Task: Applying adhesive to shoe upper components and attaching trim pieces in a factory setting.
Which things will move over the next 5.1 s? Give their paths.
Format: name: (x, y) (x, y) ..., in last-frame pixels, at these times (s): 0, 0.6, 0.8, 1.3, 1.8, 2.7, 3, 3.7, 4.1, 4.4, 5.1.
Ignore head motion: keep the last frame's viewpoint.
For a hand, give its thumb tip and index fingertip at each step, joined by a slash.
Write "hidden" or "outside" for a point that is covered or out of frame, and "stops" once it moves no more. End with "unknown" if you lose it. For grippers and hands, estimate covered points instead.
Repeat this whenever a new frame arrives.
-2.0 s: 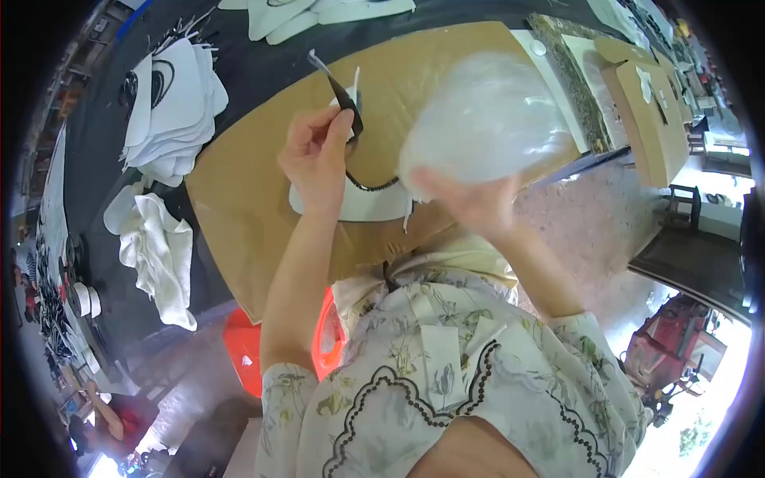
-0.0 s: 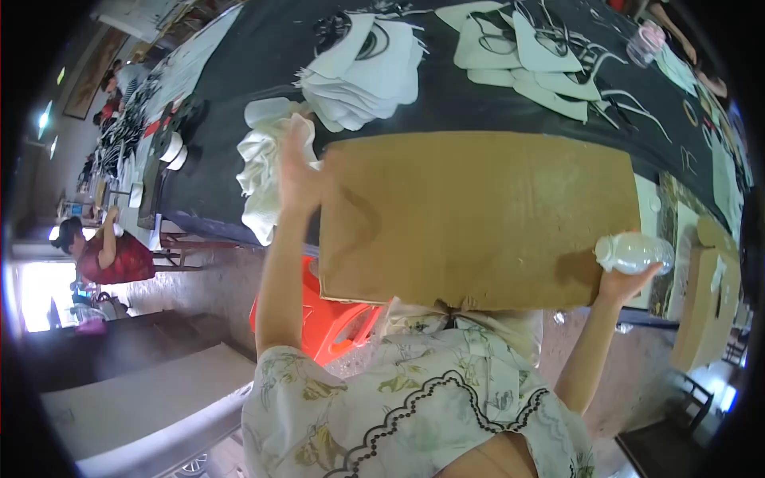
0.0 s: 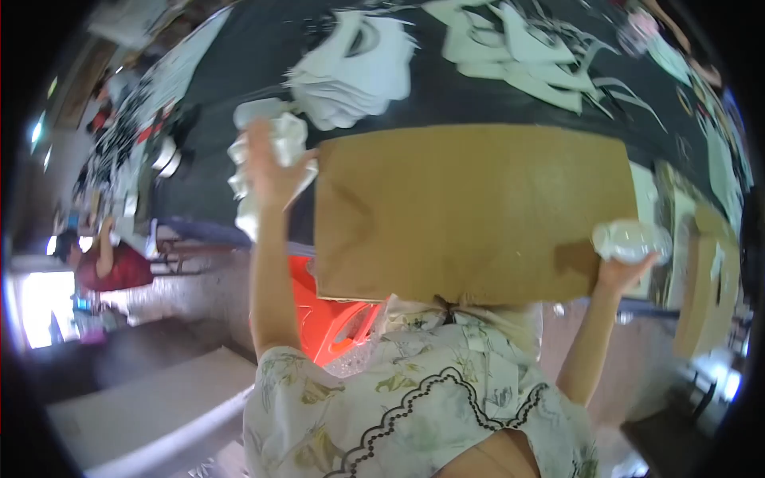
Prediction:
clear plastic glue bottle: (631, 241) (631, 244) (629, 239) (634, 237) (632, 238) (643, 216) (621, 183) (647, 189) (655, 159) (656, 201) (631, 191)
crumpled white cloth: (270, 167) (539, 166) (529, 160) (233, 153) (258, 163) stops
white shoe upper with black straps: (331, 48) (331, 48) (331, 48) (331, 48) (259, 6) (472, 234) (468, 229) (504, 258) (507, 266) (506, 245) (474, 224)
left hand: (309, 150)/(267, 117) (546, 218)/(566, 192) (559, 163)/(561, 138) (281, 162)/(252, 135) (256, 5)/(258, 11) (464, 200)/(458, 172) (483, 173)/(479, 157) (502, 179)/(504, 151) (513, 188)/(519, 160) (502, 165)/(504, 137) (482, 133)/(488, 113)
right hand: (659, 252)/(642, 223) (659, 260)/(643, 225) (657, 254)/(642, 219) (658, 249)/(643, 217) (657, 252)/(642, 222) (681, 228)/(657, 195) (658, 183)/(631, 159) (650, 187)/(649, 164) (648, 173)/(660, 159) (630, 187)/(643, 182) (670, 189)/(643, 164)

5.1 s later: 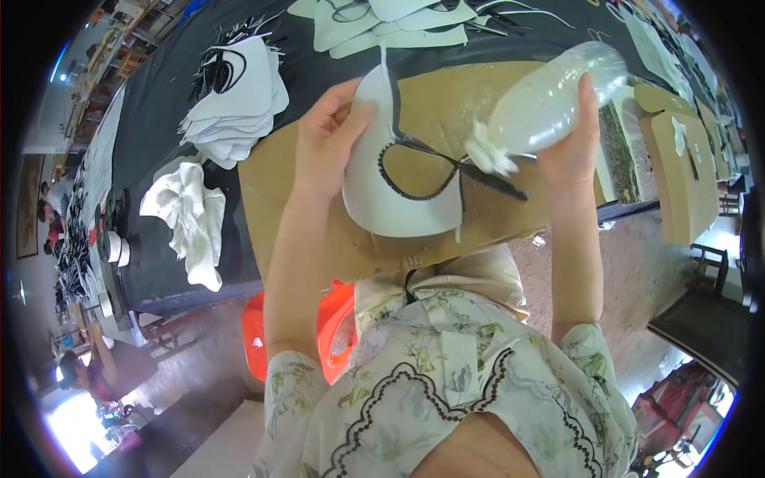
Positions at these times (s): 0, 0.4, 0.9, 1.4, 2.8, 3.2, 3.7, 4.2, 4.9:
clear plastic glue bottle: (550, 102) (461, 150) (454, 154) (546, 81) (573, 121) (579, 142) (522, 123) (481, 111) (528, 119)
white shoe upper with black straps: (377, 201) (360, 170) (365, 108) (383, 92) (379, 80) (380, 81) (377, 92) (374, 97) (370, 94)
left hand: (363, 108)/(364, 86) (367, 81)/(366, 60) (407, 131)/(409, 135) (415, 131)/(416, 126) (413, 121)/(410, 108) (420, 125)/(417, 111) (422, 137)/(422, 128) stops
right hand: (592, 82)/(553, 69) (487, 98)/(427, 112) (471, 109)/(423, 125) (564, 68)/(557, 54) (533, 130)/(563, 112) (511, 156)/(546, 137) (465, 150)/(495, 118) (443, 153)/(468, 115) (460, 151)/(485, 119)

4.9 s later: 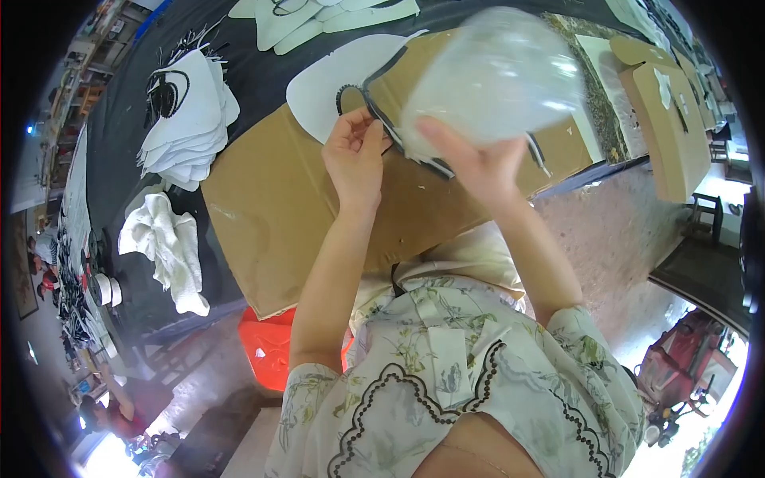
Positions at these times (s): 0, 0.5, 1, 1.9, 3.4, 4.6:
clear plastic glue bottle: (493, 86) (516, 93) (441, 60) (483, 47) (602, 77) (624, 104)
white shoe upper with black straps: (317, 87) (313, 90) (330, 71) (309, 130) (309, 134) (315, 134)
left hand: (378, 124)/(377, 115) (364, 125)/(362, 116) (344, 102)/(344, 94) (283, 111)/(279, 94) (295, 114)/(290, 103) (283, 110)/(274, 99)
right hand: (420, 134)/(443, 93) (469, 133)/(495, 95) (391, 111)/(421, 63) (430, 88)/(463, 45) (536, 84)/(564, 62) (595, 92)/(613, 86)

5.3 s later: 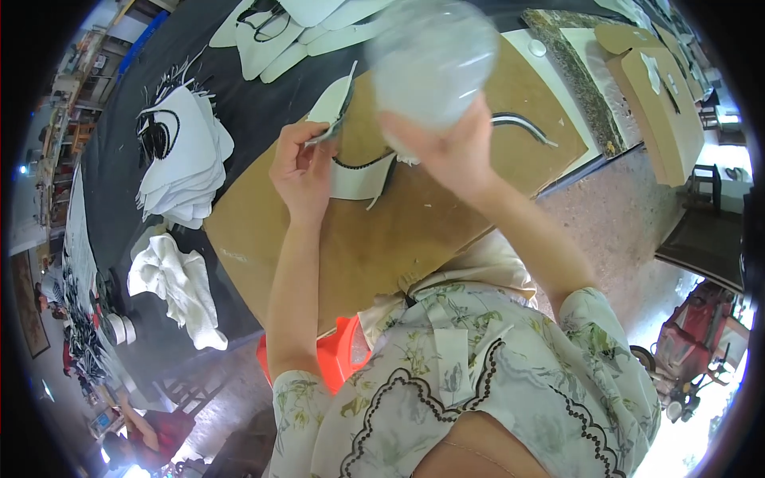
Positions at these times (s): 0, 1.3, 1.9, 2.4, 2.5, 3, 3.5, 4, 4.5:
clear plastic glue bottle: (430, 69) (620, 91) (580, 120) (574, 124) (572, 125) (554, 110) (558, 107) (564, 110) (435, 114)
white shoe upper with black straps: (329, 149) (321, 138) (320, 159) (223, 28) (259, 50) stops
white shoe upper with black straps: hidden hidden hidden hidden hidden (164, 164) (60, 139) (320, 260) (322, 259)
left hand: (330, 138)/(327, 130) (333, 149)/(330, 135) (317, 153)/(285, 120) (197, 30)/(188, 33) (205, 46)/(193, 49) (190, 153)/(170, 138) unknown
right hand: (389, 116)/(433, 74) (581, 82)/(600, 76) (611, 112)/(587, 96) (605, 120)/(574, 101) (606, 122)/(575, 102) (591, 105)/(558, 88) (595, 100)/(557, 81) (601, 101)/(560, 81) (456, 61)/(401, 83)

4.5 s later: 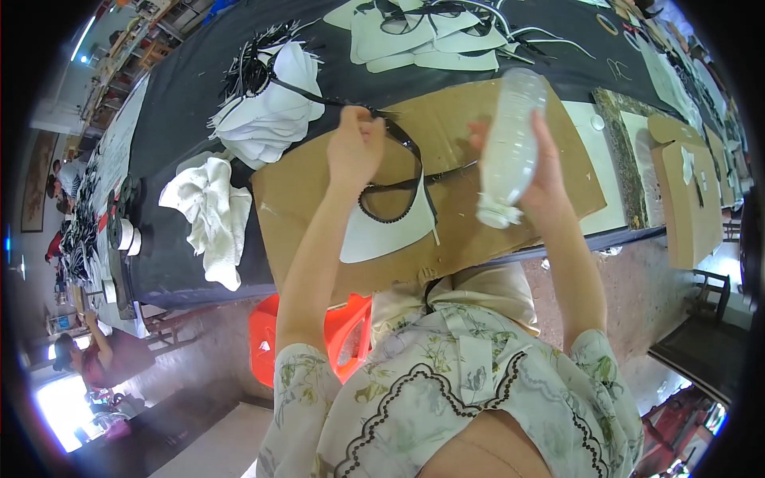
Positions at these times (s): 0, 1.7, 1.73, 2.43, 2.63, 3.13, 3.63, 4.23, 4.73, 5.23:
clear plastic glue bottle: (510, 146) (496, 104) (500, 111) (544, 106) (558, 99) (574, 89) (574, 134) (543, 163) (486, 171) (472, 149)
white shoe upper with black straps: (371, 235) (392, 249) (392, 250) (413, 250) (425, 250) (424, 248) (422, 231) (385, 250) (369, 243) (359, 241)
left hand: (381, 125)/(365, 115) (373, 190)/(366, 163) (373, 190)/(365, 163) (397, 187)/(394, 155) (409, 187)/(406, 154) (418, 187)/(418, 152) (405, 163)/(400, 137) (371, 191)/(362, 171) (396, 188)/(395, 188) (423, 225)/(417, 203)
right hand: (540, 110)/(491, 113) (490, 107)/(489, 89) (480, 109)/(481, 92) (527, 110)/(544, 81) (548, 113)/(562, 89) (540, 84)/(555, 64) (543, 142)/(565, 115) (574, 134)/(537, 125) (507, 124)/(465, 137) (479, 113)/(445, 127)

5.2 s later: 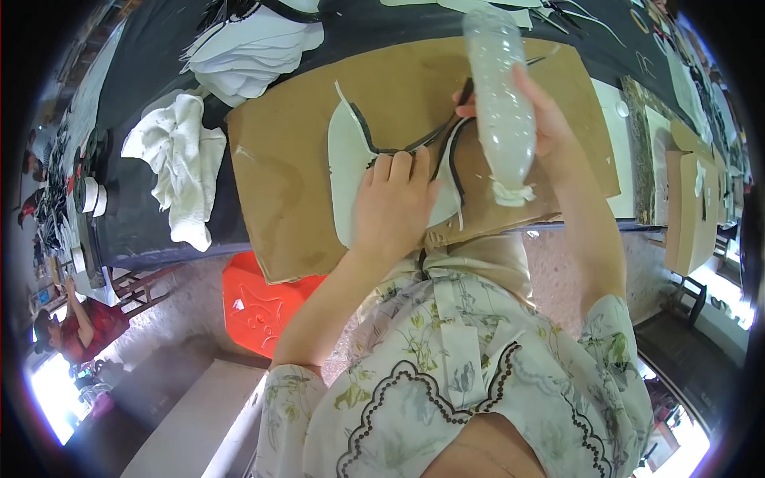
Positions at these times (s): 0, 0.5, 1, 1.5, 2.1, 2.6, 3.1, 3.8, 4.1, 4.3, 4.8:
clear plastic glue bottle: (502, 105) (471, 65) (496, 61) (451, 61) (525, 52) (520, 100) (543, 103) (571, 50) (594, 74) (604, 95) (620, 117)
white shoe upper with black straps: (354, 197) (353, 181) (375, 219) (379, 223) (377, 223) (374, 218) (348, 208) (351, 200) (348, 195) (347, 194) (337, 174)
left hand: (431, 183)/(427, 157) (404, 192)/(398, 166) (342, 166)/(308, 145) (349, 172)/(315, 153) (344, 180)/(309, 158) (339, 169)/(306, 149) (428, 161)/(448, 167) (452, 168)/(460, 171) (437, 166)/(448, 171) (417, 159)/(431, 163) (414, 149)/(425, 153)
right hand: (519, 67)/(471, 75) (461, 55)/(460, 44) (486, 36)/(486, 25) (379, 131)/(410, 66) (481, 52)/(492, 43) (546, 62)/(496, 61) (582, 116)/(486, 73) (599, 39)/(562, 15) (571, 75)/(562, 44) (589, 103)/(591, 60) (626, 117)/(618, 94)

